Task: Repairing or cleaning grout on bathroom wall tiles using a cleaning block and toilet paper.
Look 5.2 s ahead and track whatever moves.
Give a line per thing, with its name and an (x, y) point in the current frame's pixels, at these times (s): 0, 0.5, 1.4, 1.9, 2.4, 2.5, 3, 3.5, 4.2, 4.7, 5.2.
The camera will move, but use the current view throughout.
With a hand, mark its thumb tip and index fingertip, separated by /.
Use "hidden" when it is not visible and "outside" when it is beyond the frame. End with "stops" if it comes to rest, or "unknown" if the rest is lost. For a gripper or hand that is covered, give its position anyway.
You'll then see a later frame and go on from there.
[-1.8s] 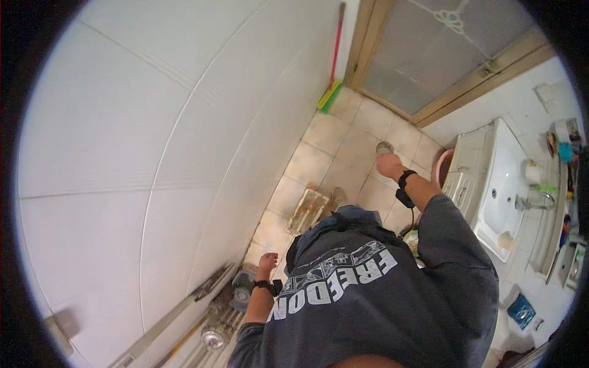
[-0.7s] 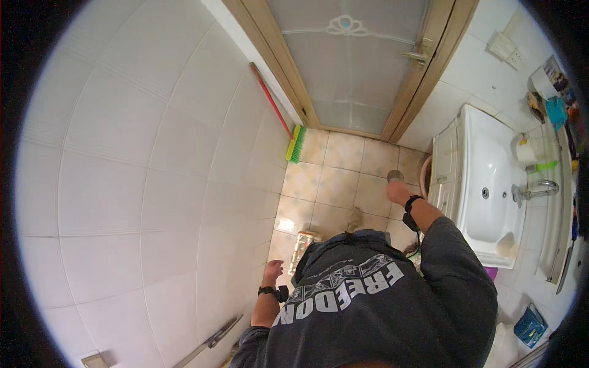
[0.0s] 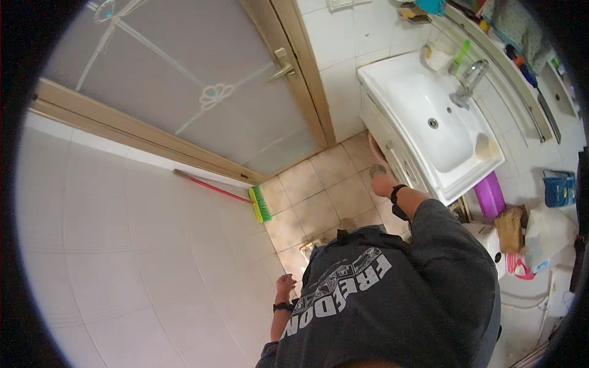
small steel cup: (377, 171) (407, 180) (411, 193) (417, 226) (379, 277) (367, 281) (336, 291) (327, 293) (353, 273) (338, 274) (330, 269)
left hand: (288, 274)/(291, 273) (282, 265)/(280, 263) (289, 211)/(289, 212) (320, 157)/(319, 160) (352, 143)/(350, 144) (347, 146)/(346, 147) (347, 157)/(345, 157) (407, 146)/(407, 150) (443, 129)/(436, 132) (466, 139)/(457, 143) (482, 155)/(492, 135)
right hand: (376, 188)/(378, 188) (399, 194)/(401, 194) (405, 205)/(406, 207) (403, 228)/(403, 230) (370, 263)/(369, 266) (360, 266)/(359, 269) (328, 278)/(327, 279) (322, 281)/(325, 280) (350, 259)/(348, 261) (339, 259)/(338, 261) (331, 254)/(331, 256)

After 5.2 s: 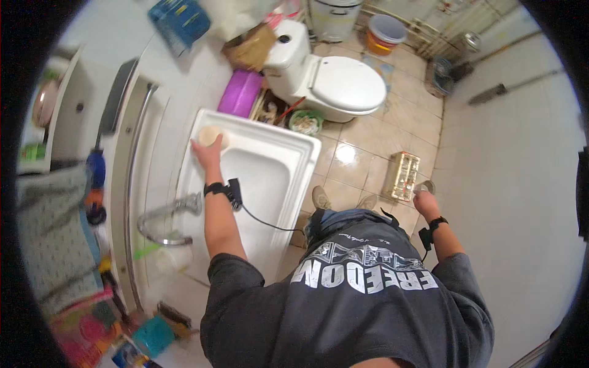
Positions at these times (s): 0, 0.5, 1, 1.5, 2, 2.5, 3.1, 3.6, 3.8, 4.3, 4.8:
small steel cup: (426, 188) (431, 195) (447, 193) (461, 196) (474, 183) (477, 165) (468, 163) (456, 196) (446, 210) (425, 238) (418, 255)
beige toilet paper roll: (213, 138) (262, 123) (378, 155) (376, 159) (379, 128) (402, 105) (421, 94) (425, 96) (426, 97) (445, 111) (462, 140)
left hand: (221, 135)/(190, 140) (264, 126)/(240, 116) (371, 161)/(355, 141) (371, 169)/(358, 152) (372, 139)/(363, 124) (395, 117)/(389, 101) (408, 106)/(408, 90) (412, 99)/(421, 92) (414, 99)/(423, 91) (434, 109)/(444, 103) (454, 138)/(465, 133)
right hand: (416, 197)/(416, 194) (419, 204)/(421, 205) (439, 202)/(438, 201) (454, 202)/(453, 202) (466, 185)/(465, 187) (468, 167)/(468, 170) (462, 165)/(460, 167) (448, 192)/(446, 194) (439, 203)/(437, 205) (419, 231)/(416, 232) (414, 245)/(410, 247)

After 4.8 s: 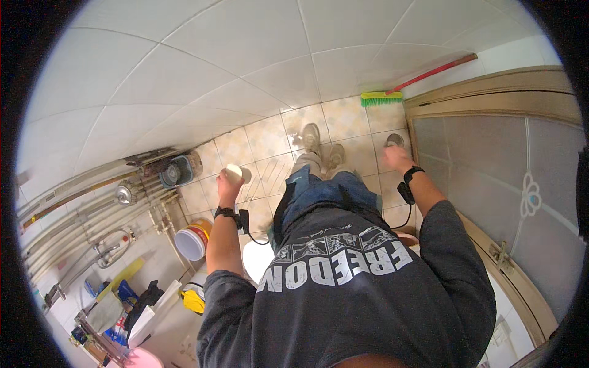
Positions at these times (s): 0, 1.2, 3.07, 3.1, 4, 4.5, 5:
small steel cup: (394, 141) (377, 144) (358, 124) (357, 123) (350, 115) (353, 112) (357, 113)
beige toilet paper roll: (236, 174) (226, 173) (263, 135) (263, 135) (267, 143) stops
left hand: (242, 180)/(224, 168) (227, 181)/(221, 167) (261, 141)/(259, 129) (263, 142)/(260, 129) (301, 131)/(304, 128) (343, 158)/(346, 158) (354, 168)/(356, 166)
right hand: (386, 159)/(389, 158) (368, 158)/(371, 156) (354, 135)/(352, 131) (354, 134)/(352, 130) (346, 125)/(346, 124) (350, 123)/(350, 122) (352, 122)/(353, 122)

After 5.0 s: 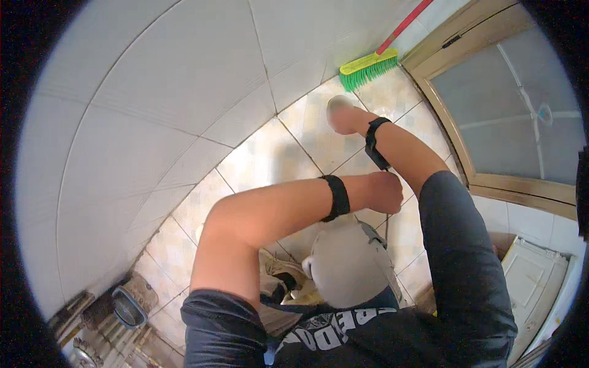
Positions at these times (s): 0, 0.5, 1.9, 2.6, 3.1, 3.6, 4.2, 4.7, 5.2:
small steel cup: (339, 106) (344, 102) (312, 139) (255, 124) (242, 146) (240, 148) (241, 139) (268, 115) (264, 124)
left hand: (392, 207)/(390, 200) (394, 197)/(397, 196) (193, 298)/(193, 289) (205, 152)/(206, 141) (227, 154)/(230, 137) (229, 156)/(232, 147) (194, 139)/(192, 128) (124, 115)/(117, 121) unknown
right hand: (337, 125)/(338, 126) (347, 123)/(349, 124) (327, 154)/(316, 158) (275, 139)/(272, 142) (264, 158)/(265, 158) (259, 160)/(260, 162) (259, 154)/(258, 154) (280, 133)/(279, 133) (278, 143)/(276, 143)

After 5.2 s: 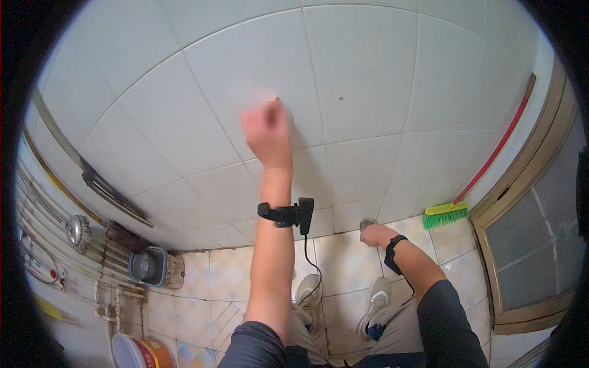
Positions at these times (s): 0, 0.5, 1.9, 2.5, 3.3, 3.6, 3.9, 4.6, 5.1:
small steel cup: (368, 224) (372, 221) (361, 208) (354, 178) (355, 195) (360, 220) (364, 241) (363, 258) (365, 254)
small white cleaning block: (275, 98) (328, 124) (300, 108) hidden hidden hidden hidden hidden (312, 236)
left hand: (280, 106)/(276, 106) (329, 130)/(325, 130) (303, 116)/(299, 115) (311, 118)/(307, 115) (318, 128)/(316, 124) (352, 161)/(349, 154) (348, 205)/(348, 201) (319, 233)/(320, 231) (309, 235)/(307, 233)
right hand: (371, 241)/(369, 241) (368, 238)/(368, 238) (359, 225)/(357, 225) (361, 198)/(350, 201) (360, 207)/(350, 208) (367, 221)/(361, 222) (370, 247)/(364, 248) (365, 269)/(362, 270) (372, 251)/(374, 248)

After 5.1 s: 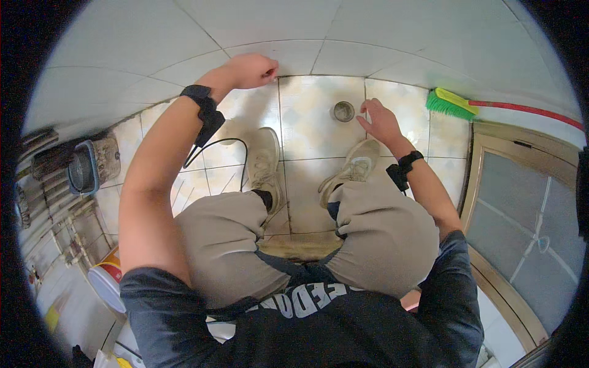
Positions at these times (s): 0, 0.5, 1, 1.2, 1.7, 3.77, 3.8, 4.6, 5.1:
small white cleaning block: (275, 78) hidden hidden hidden hidden (465, 255) (465, 255) hidden hidden
left hand: (272, 77)/(268, 73) (264, 84)/(263, 81) (246, 89)/(245, 85) (217, 105)/(206, 103) (242, 257)/(244, 249) outside outside (392, 284)/(413, 277) (394, 279)/(415, 270)
right hand: (362, 115)/(366, 112) (380, 94)/(371, 100) (387, 147)/(382, 143) (398, 187)/(392, 180) (360, 250)/(355, 241) (466, 262)/(458, 242) (469, 285)/(461, 259) (351, 74)/(354, 82) (348, 63)/(342, 62)

